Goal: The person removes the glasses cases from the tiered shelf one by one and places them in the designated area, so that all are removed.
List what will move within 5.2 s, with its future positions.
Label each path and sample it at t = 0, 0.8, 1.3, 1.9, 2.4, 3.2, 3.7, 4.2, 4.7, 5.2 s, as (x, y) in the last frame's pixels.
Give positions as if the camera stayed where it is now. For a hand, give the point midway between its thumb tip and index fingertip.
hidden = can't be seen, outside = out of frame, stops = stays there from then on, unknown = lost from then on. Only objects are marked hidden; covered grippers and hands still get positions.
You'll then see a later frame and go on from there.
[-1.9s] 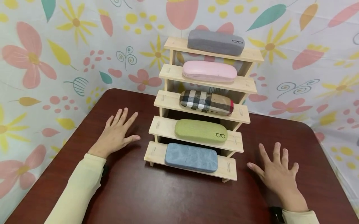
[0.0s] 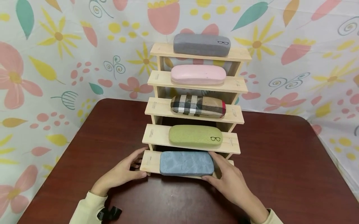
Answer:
blue glasses case: (187, 164) (211, 165) (224, 164) (239, 168) (246, 171) (268, 174) (270, 182) (269, 183) (268, 184) (270, 191)
right hand: (211, 163) (232, 168) (247, 167) (263, 169) (270, 171) (291, 174) (291, 180) (290, 182) (295, 179) (285, 152)

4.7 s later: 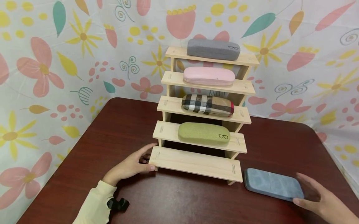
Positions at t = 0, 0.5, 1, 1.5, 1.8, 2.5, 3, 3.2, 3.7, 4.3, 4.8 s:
green glasses case: (204, 134) (204, 134) (204, 134) (204, 134) (204, 134) (224, 139) (238, 138) (243, 138) (256, 140) (263, 143) (282, 155)
right hand: (301, 182) (291, 152) (240, 137) (226, 136) (225, 137) (244, 140) (258, 138) (264, 138) (277, 141) (286, 144) (303, 155)

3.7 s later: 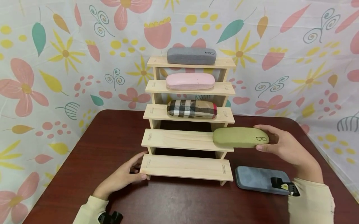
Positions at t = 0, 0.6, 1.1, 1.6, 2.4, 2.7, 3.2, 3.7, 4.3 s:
green glasses case: (241, 138) (247, 140) (268, 149) (263, 156) (262, 158) (262, 159) (261, 159) (261, 160) (247, 159)
right hand: (259, 137) (268, 139) (286, 148) (280, 153) (274, 155) (272, 157) (271, 157) (269, 157) (275, 150)

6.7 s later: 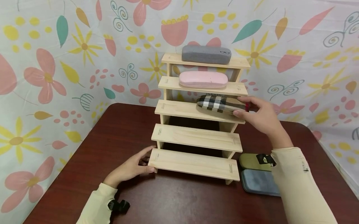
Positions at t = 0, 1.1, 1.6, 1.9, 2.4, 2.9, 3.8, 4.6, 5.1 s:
plaid glasses case: (222, 106) (257, 114) (271, 121) (272, 133) (270, 146) (267, 147) (261, 146) (257, 145) (257, 145)
right hand: (242, 105) (278, 116) (292, 124) (291, 132) (286, 143) (285, 146) (281, 145) (285, 107) (253, 79)

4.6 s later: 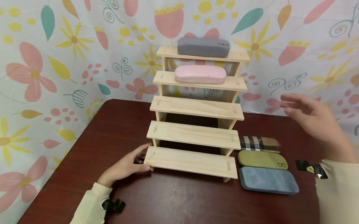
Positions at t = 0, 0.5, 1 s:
right hand: (287, 103) (253, 74) (227, 72)

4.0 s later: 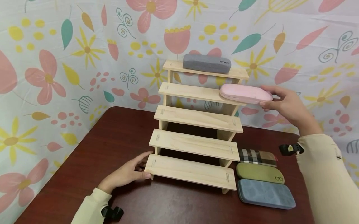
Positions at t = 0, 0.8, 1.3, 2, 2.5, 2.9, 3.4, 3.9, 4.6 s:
pink glasses case: (246, 94) (269, 96) (273, 110) (255, 138) (254, 140) (253, 142) stops
right hand: (267, 96) (289, 95) (292, 109) (271, 137) (266, 139) (265, 141) (266, 135) (265, 86) (228, 61)

